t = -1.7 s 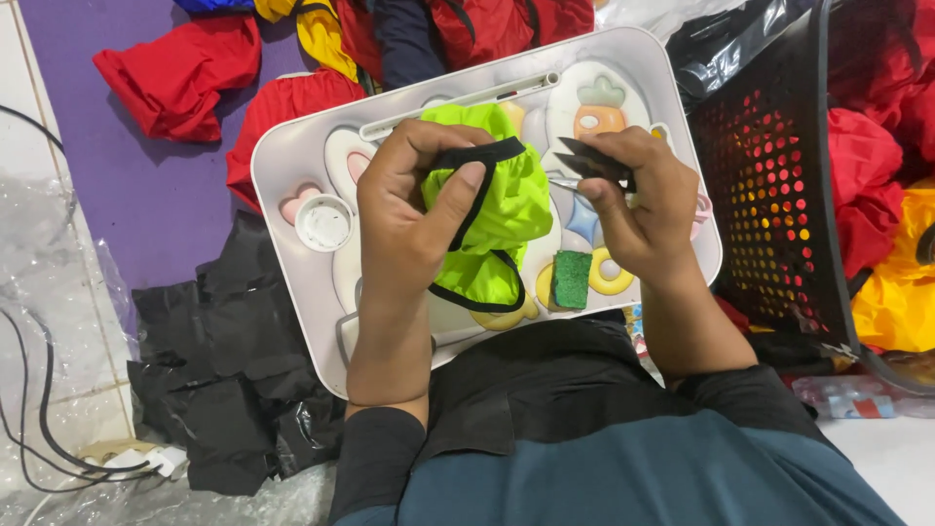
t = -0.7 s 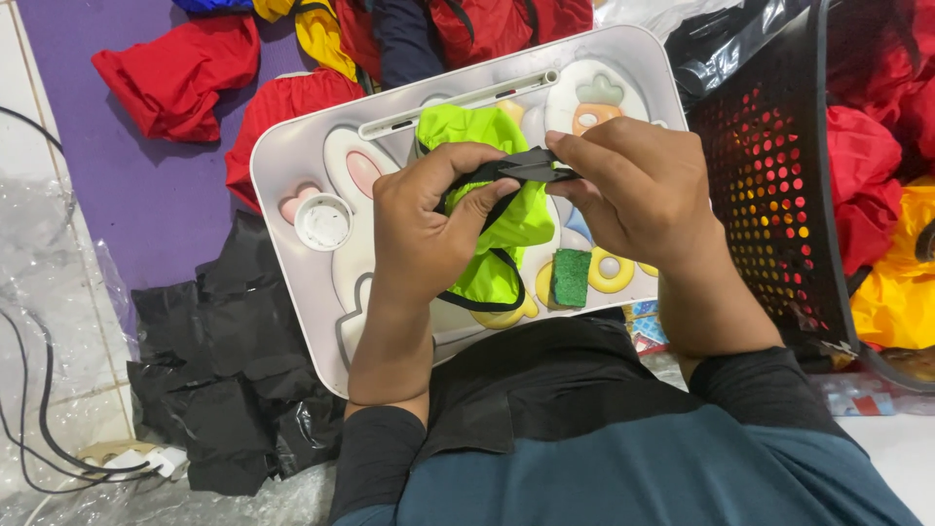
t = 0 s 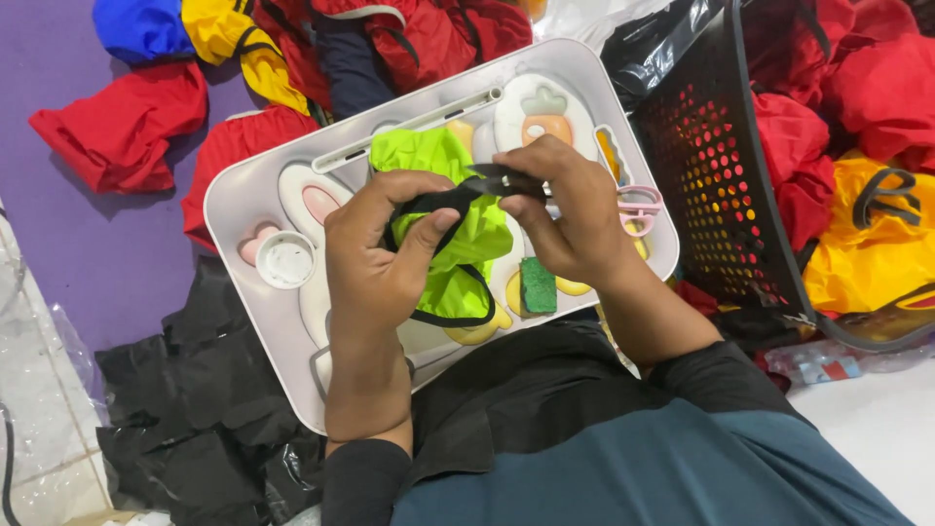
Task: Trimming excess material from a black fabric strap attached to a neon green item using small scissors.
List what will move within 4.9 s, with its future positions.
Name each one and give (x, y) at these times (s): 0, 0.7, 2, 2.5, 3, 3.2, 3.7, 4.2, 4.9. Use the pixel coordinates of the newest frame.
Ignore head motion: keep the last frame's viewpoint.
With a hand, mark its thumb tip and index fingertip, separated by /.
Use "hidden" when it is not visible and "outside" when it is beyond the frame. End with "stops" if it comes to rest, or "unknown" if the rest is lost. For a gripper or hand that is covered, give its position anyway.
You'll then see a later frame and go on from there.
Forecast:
neon green fabric cover with black trim: (453, 234) (458, 242) (435, 239) (433, 241) (428, 238) (427, 237) (426, 233) (417, 219) (419, 220)
black thread snips: (507, 181) (537, 168) (481, 192) (484, 192) (492, 188) (490, 192) (520, 178) (489, 187) (497, 175)
left hand: (450, 203)/(447, 192) (466, 201)/(458, 188) (454, 207)/(449, 189) (454, 205)/(451, 192) (450, 217)/(442, 192) (449, 215)/(442, 187) (419, 203)/(403, 188) (425, 194)/(398, 185) (435, 195)/(415, 179)
right hand: (506, 195)/(496, 155) (523, 191)/(512, 141) (490, 198)/(481, 164) (492, 199)/(483, 168) (497, 206)/(496, 164) (489, 209)/(491, 174) (501, 199)/(508, 158) (483, 208)/(482, 166) (487, 195)/(493, 154)

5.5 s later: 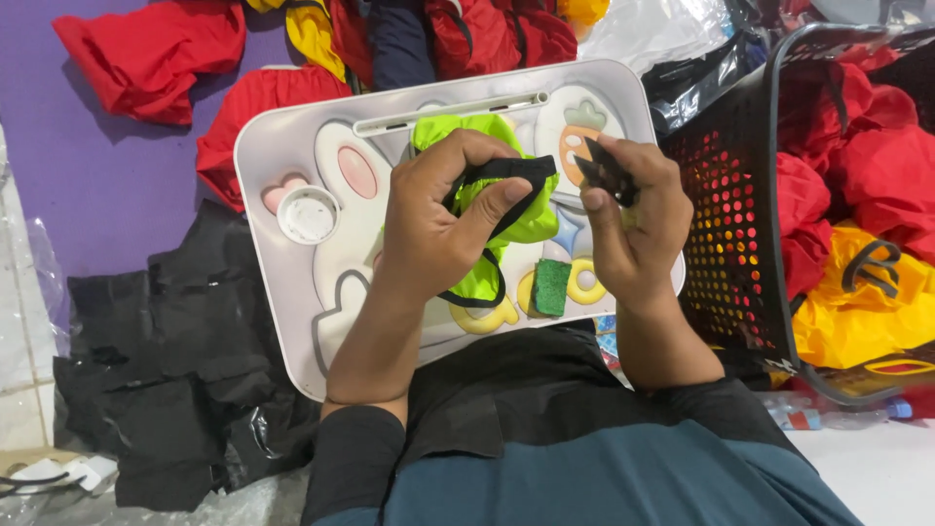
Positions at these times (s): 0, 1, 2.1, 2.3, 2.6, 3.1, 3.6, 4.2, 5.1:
black thread snips: (606, 172) (773, 155) (559, 167) (558, 170) (560, 166) (571, 160) (553, 164) (568, 169) (555, 161)
left hand: (530, 188)/(512, 169) (523, 187)/(507, 172) (512, 181)/(515, 155) (512, 182)/(515, 157) (514, 183)/(517, 159) (520, 186)/(521, 160) (524, 188)/(523, 159) (525, 178)/(533, 161) (517, 172)/(522, 159)
right hand: (587, 184)/(610, 142) (755, 165)/(784, 133) (562, 184)/(573, 141) (565, 177)/(573, 141) (570, 168)/(577, 142) (571, 174)/(587, 135) (565, 168)/(574, 138) (576, 180)/(578, 138) (563, 168)/(563, 134)

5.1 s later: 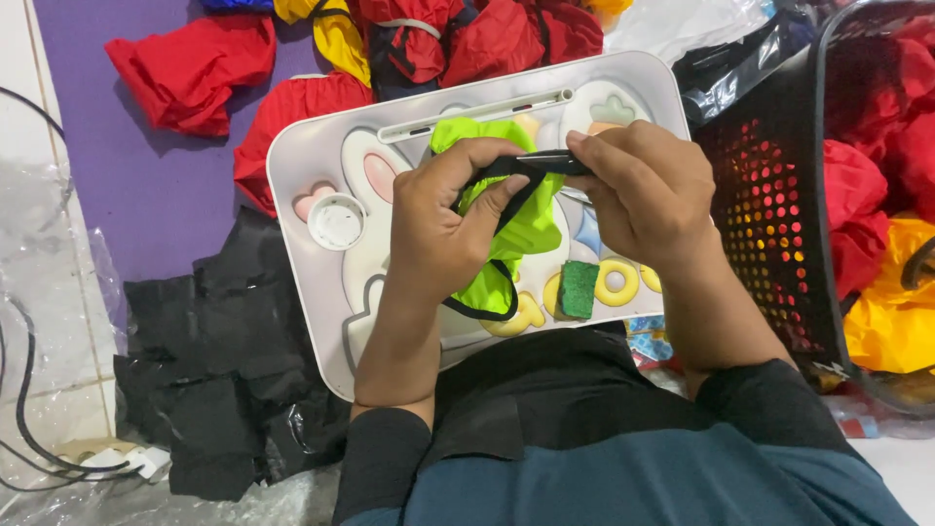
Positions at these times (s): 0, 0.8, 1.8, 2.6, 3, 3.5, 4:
black thread snips: (560, 162) (575, 162) (589, 171) (590, 165) (570, 174) (595, 168) (595, 164)
left hand: (520, 175)/(525, 161) (521, 170)/(525, 162) (520, 162)/(522, 150) (526, 157)/(524, 139) (527, 164)/(528, 144) (519, 161)/(521, 146) (494, 160)/(512, 159)
right hand: (568, 168)/(566, 135) (568, 172)/(572, 131) (570, 182)/(580, 138) (579, 175)/(589, 136) (560, 188)/(577, 149) (582, 177)/(592, 134) (587, 182)/(592, 135)

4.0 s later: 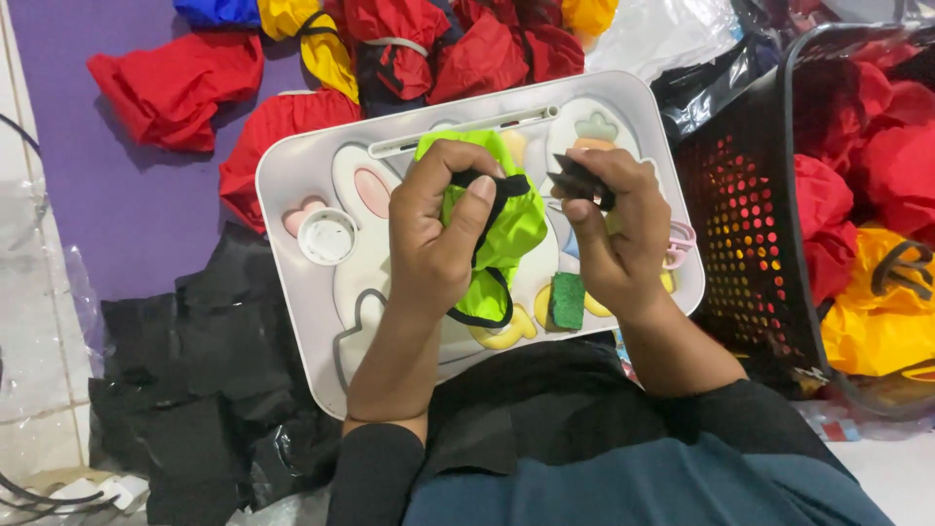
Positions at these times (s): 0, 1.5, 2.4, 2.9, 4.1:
black thread snips: (581, 181) (599, 184) (558, 194) (587, 182) (599, 177)
left hand: (486, 178)/(503, 177) (520, 193)/(515, 176) (522, 198)/(529, 179) (508, 192)/(506, 171) (503, 192)/(509, 174)
right hand: (574, 198)/(578, 154) (583, 199)/(591, 152) (561, 198)/(562, 165) (578, 193)/(578, 151) (580, 191)/(597, 145)

